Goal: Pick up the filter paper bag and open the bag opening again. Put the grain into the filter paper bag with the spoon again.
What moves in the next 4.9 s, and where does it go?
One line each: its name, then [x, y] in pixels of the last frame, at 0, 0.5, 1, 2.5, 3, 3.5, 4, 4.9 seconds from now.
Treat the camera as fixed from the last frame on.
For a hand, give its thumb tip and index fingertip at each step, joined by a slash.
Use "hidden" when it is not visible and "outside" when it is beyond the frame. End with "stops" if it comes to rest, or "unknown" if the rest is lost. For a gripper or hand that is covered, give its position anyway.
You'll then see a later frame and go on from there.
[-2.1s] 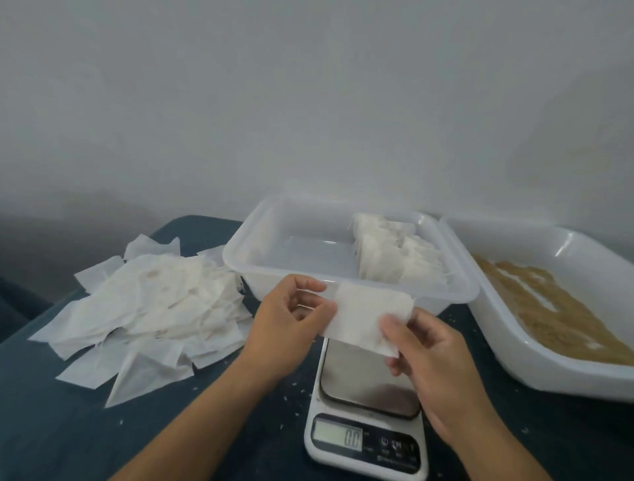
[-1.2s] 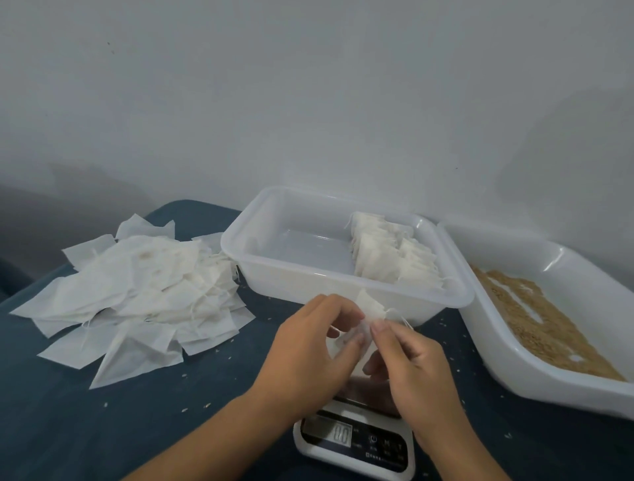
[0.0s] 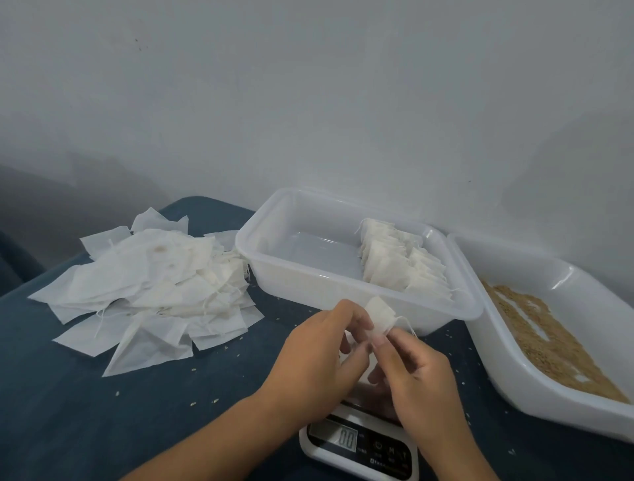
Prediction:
white filter paper bag: [372, 332] [362, 338] [357, 360] [371, 381] [411, 370] [399, 354] [391, 338] [384, 333]
left hand: [372, 344]/[372, 332] [352, 323]/[342, 319] [352, 329]/[344, 320] [397, 409]/[410, 399] [432, 408]/[427, 373] [420, 383]/[432, 364] [416, 363]/[407, 329] [407, 354]/[395, 333]
right hand: [374, 335]/[356, 340] [364, 342]/[376, 316] [373, 356]/[364, 333] [410, 356]/[370, 380] [449, 352]/[418, 360] [486, 344]/[438, 329] [528, 352]/[541, 332] outside

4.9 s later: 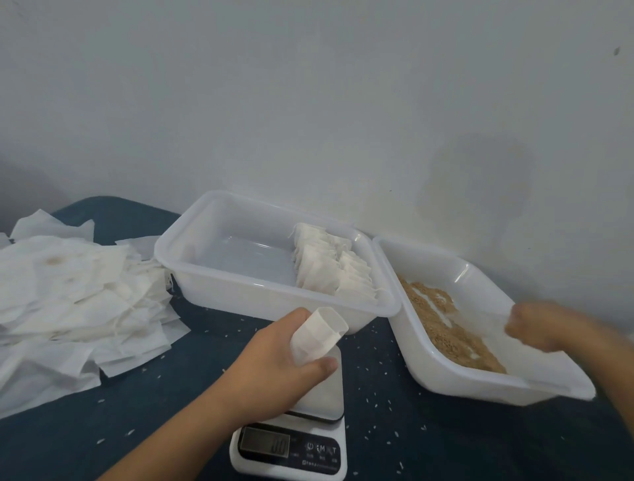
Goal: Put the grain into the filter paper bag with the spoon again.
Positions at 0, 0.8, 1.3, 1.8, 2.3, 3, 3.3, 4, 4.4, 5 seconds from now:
white filter paper bag: [314, 339] [315, 342] [314, 338] [290, 318] [288, 318] [300, 334] [300, 336] [295, 331] [277, 308] [270, 310]
clear plastic scoop: [477, 323] [434, 310] [418, 296] [430, 253] [383, 285] [372, 326] [363, 321] [365, 303] [410, 319] [445, 330]
left hand: [334, 358]/[324, 338] [334, 356]/[324, 342] [331, 351]/[321, 338] [311, 328]/[305, 314] [303, 331]/[294, 317] [309, 348]/[295, 332] [313, 350]/[300, 334] [313, 341]/[297, 332] [304, 321]/[302, 312] [297, 312]/[297, 305]
right hand: [510, 327]/[525, 340] [454, 319]/[456, 323] [421, 298]/[422, 302] [437, 276]/[438, 278] [439, 303]/[423, 296] [424, 322]/[415, 313] [418, 315]/[404, 301] [425, 304]/[410, 278] unknown

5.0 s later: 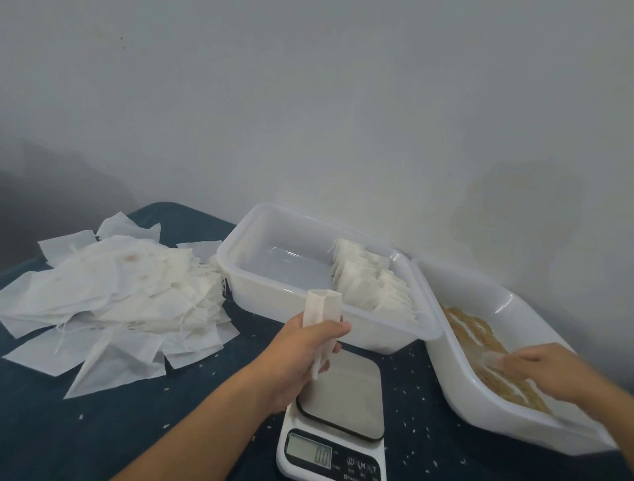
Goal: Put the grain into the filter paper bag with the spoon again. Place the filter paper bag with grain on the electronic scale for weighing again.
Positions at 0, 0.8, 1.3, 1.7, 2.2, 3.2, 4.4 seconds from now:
white filter paper bag: [321, 322] [330, 330] [340, 343] [347, 351] [327, 330] [369, 352] [347, 371]
clear plastic scoop: [489, 361] [473, 292] [425, 339] [424, 332] [430, 269] [412, 265] [384, 281]
left hand: [349, 326]/[344, 319] [355, 345]/[348, 330] [357, 356]/[344, 345] [360, 364]/[350, 349] [360, 345]/[355, 326] [376, 355]/[380, 338] [320, 331]/[320, 321]
right hand: [493, 360]/[500, 374] [521, 316]/[506, 317] [500, 346]/[479, 332] [478, 341]/[458, 315] [449, 339]/[467, 344] [398, 340]/[402, 350] [390, 343]/[417, 370]

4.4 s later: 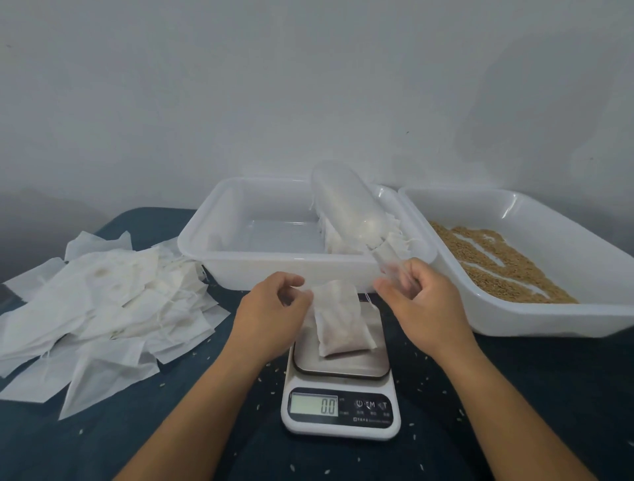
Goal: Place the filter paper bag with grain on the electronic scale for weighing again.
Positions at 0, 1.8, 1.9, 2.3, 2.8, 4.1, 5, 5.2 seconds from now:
white filter paper bag: [340, 318] hidden hidden [347, 298] [352, 305] [348, 298] [338, 289] [334, 283]
clear plastic scoop: [355, 216] hidden hidden [473, 245] [459, 198] [425, 262] [427, 219] [426, 198]

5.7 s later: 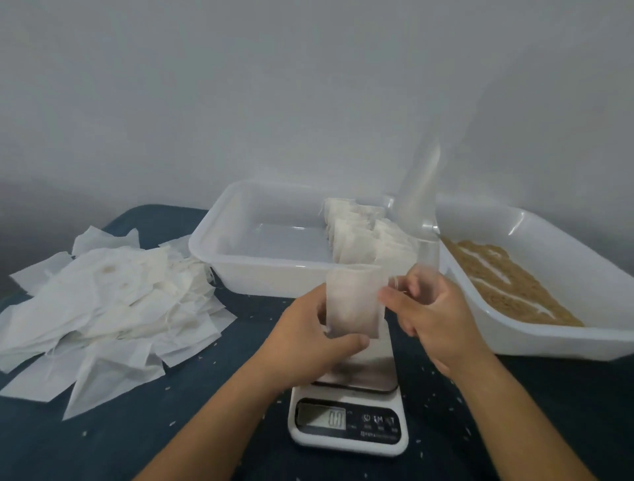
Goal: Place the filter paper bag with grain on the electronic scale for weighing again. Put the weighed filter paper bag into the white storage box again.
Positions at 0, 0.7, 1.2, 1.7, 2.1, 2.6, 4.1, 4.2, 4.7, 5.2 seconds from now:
white filter paper bag: [354, 301] [357, 328] [350, 329] [349, 328] [349, 328] [349, 328] [340, 306] [340, 304] [341, 299] [364, 262]
clear plastic scoop: [418, 203] [385, 229] [365, 243] [421, 215] [393, 230] [362, 249] [386, 222] [405, 212] [495, 256] [476, 287]
left hand: [366, 337]/[364, 293] [343, 313]/[342, 325] [328, 311]/[326, 312] [293, 276]/[293, 282] [309, 291]/[307, 294] [317, 299]/[312, 300] [341, 286]/[337, 294] [338, 288]/[335, 291] [342, 290]/[336, 287] [361, 240]/[354, 252]
right hand: [378, 293]/[407, 300] [380, 316]/[412, 329] [372, 313]/[384, 321] [405, 283]/[418, 301] [390, 298]/[406, 310] [376, 310]/[404, 325] [405, 290]/[422, 272] [421, 276]/[442, 262] [513, 275]/[520, 258] [483, 295]/[487, 283]

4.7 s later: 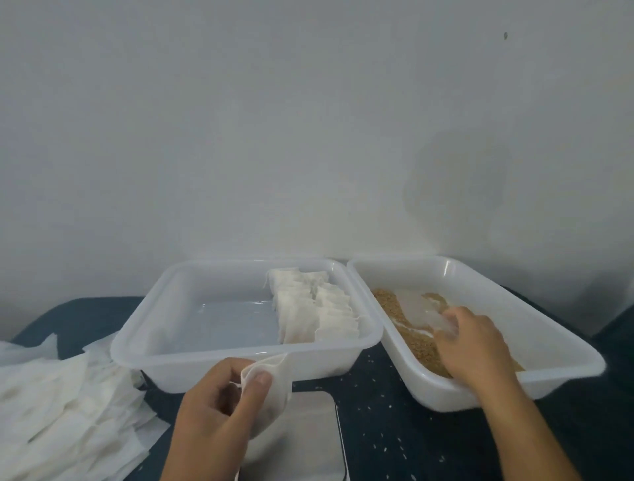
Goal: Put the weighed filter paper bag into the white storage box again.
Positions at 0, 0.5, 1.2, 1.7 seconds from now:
white filter paper bag: [267, 392] [287, 348] [304, 312] [303, 322]
clear plastic scoop: [422, 310] [413, 343] [407, 335] [407, 335]
left hand: [265, 384]/[267, 376] [283, 324]/[279, 337] [298, 289]/[297, 298] [295, 307]/[296, 314]
right hand: [439, 328]/[443, 309] [418, 351]/[421, 338] [417, 340]/[427, 327] [426, 333]/[430, 326]

